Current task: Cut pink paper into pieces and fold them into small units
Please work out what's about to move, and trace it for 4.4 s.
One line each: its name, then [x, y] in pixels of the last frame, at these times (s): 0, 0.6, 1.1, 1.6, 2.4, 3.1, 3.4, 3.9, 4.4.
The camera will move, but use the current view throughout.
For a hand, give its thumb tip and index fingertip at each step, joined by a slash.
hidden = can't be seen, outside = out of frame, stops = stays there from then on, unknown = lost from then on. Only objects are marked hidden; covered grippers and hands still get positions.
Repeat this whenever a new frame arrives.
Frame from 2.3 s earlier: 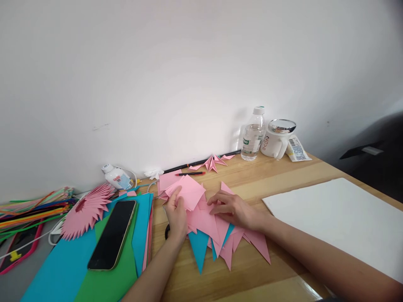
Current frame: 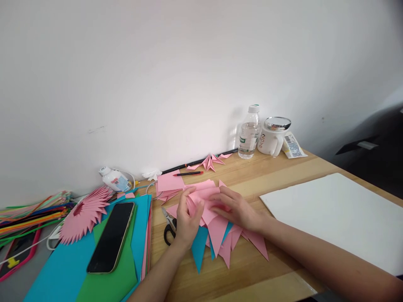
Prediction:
stack of folded paper pieces: [203, 200] [176, 189] [181, 189] [196, 196] [203, 200] [182, 190] [192, 193] [200, 199] [202, 199]
pink paper triangle: [203, 200] [178, 190] [182, 190] hidden hidden hidden hidden hidden hidden
pink paper triangle: hidden [211, 205] [211, 197] [213, 181] [205, 198] [183, 190] [193, 193] hidden hidden
pink paper triangle: [217, 231] [217, 231] [217, 231] [217, 231] [217, 231] [215, 226] [221, 188] [203, 191] [200, 192]
left hand: [200, 200]/[194, 187] [170, 196]/[167, 186] [176, 196]/[173, 184] [188, 197]/[184, 183] [198, 199]/[198, 200] [176, 194]/[173, 184] [185, 196]/[186, 186] [195, 200]/[190, 185] [201, 202]/[207, 198]
right hand: [214, 207]/[210, 204] [231, 204]/[208, 201] [220, 190]/[216, 191] [226, 183]/[220, 184] [215, 203]/[210, 197] [223, 232]/[218, 218] [222, 192]/[224, 194] [217, 195]/[213, 200] [208, 210]/[204, 204]

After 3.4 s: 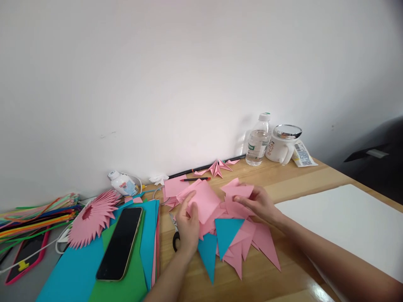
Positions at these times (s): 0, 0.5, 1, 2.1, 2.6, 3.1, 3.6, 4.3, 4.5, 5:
stack of folded paper pieces: [202, 200] [211, 207] [213, 207] [189, 202] [193, 204] [193, 204] [197, 207] [199, 208] [212, 216] [212, 217]
pink paper triangle: [237, 199] [219, 202] [215, 203] [192, 205] [195, 207] [194, 208] [199, 210] [202, 212] hidden hidden
pink paper triangle: hidden hidden hidden [233, 205] [231, 205] [232, 189] [228, 199] [230, 200] [225, 211] [214, 215]
left hand: [196, 203]/[195, 192] [206, 208]/[199, 192] [213, 210]/[218, 206] [184, 204]/[187, 196] [186, 207]/[189, 198] [187, 208]/[189, 198] [190, 208]/[193, 199] [195, 210]/[196, 200] [210, 217]/[210, 205] [209, 213]/[211, 210]
right hand: [234, 201]/[236, 202] [229, 204]/[225, 208] [220, 219]/[215, 212] [232, 199]/[234, 200] [231, 207]/[237, 209] [243, 183]/[247, 178] [236, 191]/[235, 196] [239, 196]/[238, 186] [240, 207]/[232, 205] [222, 234]/[211, 212]

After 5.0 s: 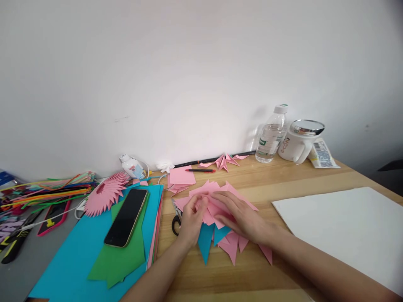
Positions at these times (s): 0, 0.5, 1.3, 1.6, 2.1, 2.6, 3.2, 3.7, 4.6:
stack of folded paper pieces: [210, 203] [210, 202] [213, 202] [213, 201] [214, 201] [213, 202] [213, 202] [213, 203] [217, 211]
left hand: [208, 200]/[211, 198] [207, 201]/[203, 187] [203, 197]/[205, 185] [204, 198]/[203, 183] [204, 197]/[203, 183] [202, 196]/[196, 181] [205, 198]/[201, 183] unknown
right hand: [218, 220]/[209, 198] [221, 214]/[215, 195] [220, 217]/[213, 200] [222, 213]/[216, 197] [221, 215]/[215, 197] [221, 215]/[213, 197] [218, 221]/[212, 199] [218, 229]/[211, 200] [222, 199]/[221, 185]

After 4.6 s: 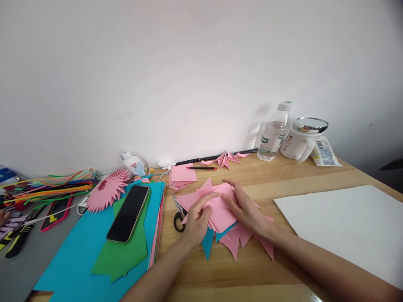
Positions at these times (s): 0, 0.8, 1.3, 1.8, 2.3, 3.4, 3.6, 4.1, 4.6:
stack of folded paper pieces: [219, 208] [195, 189] [199, 193] [203, 196] [209, 201] [190, 188] [192, 189] stops
blue paper triangle: [223, 232] [223, 232] [224, 223] [225, 182] [214, 195] [193, 186] [195, 187] stops
blue paper triangle: [207, 242] [207, 242] [207, 242] [207, 242] [207, 242] [207, 242] [207, 242] [215, 233] [234, 197]
left hand: [213, 207]/[219, 192] [190, 191]/[194, 184] [193, 194]/[198, 186] [197, 196]/[199, 182] [199, 192]/[206, 184] [185, 191]/[185, 182] [187, 193]/[188, 184] [187, 192]/[187, 184] [191, 191]/[190, 183]
right hand: [224, 196]/[223, 182] [233, 224]/[226, 215] [227, 219]/[221, 216] [239, 187]/[243, 190] [223, 212]/[223, 216] [215, 228]/[216, 221] [213, 228]/[218, 221] [220, 224]/[228, 224] [237, 185]/[245, 195]

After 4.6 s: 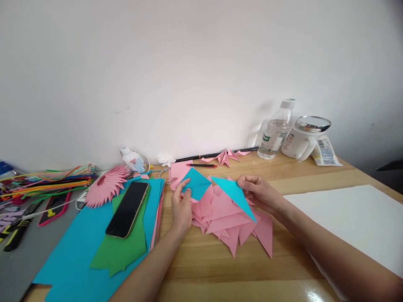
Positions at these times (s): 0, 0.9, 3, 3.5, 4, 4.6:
stack of folded paper pieces: [195, 185] [209, 197] [211, 198] [212, 197] [211, 196] [191, 183]
blue paper triangle: [235, 194] [211, 193] [215, 201] [215, 202] [215, 202] hidden
pink paper triangle: hidden hidden [223, 183] [216, 192] [210, 192] [192, 181]
left hand: [190, 188]/[190, 180] [206, 195]/[204, 180] [207, 195]/[208, 188] unknown
right hand: [237, 183]/[245, 192] [218, 211]/[218, 213] [230, 190]/[228, 172] [226, 199]/[221, 191] [229, 203]/[219, 192] [228, 195]/[219, 190]

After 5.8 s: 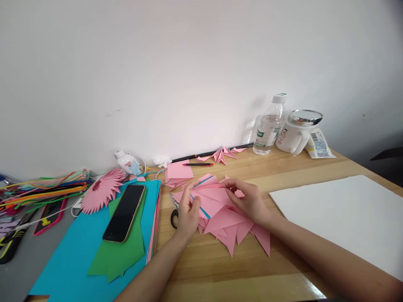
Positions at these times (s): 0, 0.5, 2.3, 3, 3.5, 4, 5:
stack of folded paper pieces: [207, 198] [211, 200] [183, 184] [209, 197] [192, 186] [184, 184] [206, 194]
pink paper triangle: [213, 193] [212, 199] [184, 184] hidden hidden hidden hidden
pink paper triangle: hidden hidden [214, 184] [211, 195] [194, 186] [185, 184] hidden
pink paper triangle: hidden hidden hidden hidden [223, 188] [220, 177] [210, 195]
left hand: [198, 198]/[199, 181] [202, 200]/[209, 189] [181, 193]/[178, 180] [203, 198]/[204, 185] [188, 189]/[187, 187] [180, 191]/[177, 178] [201, 198]/[207, 189]
right hand: [228, 187]/[224, 187] [227, 191]/[222, 193] [229, 182]/[229, 188] [221, 189]/[226, 193] [230, 187]/[222, 191] [234, 183]/[223, 179] [223, 209]/[207, 197]

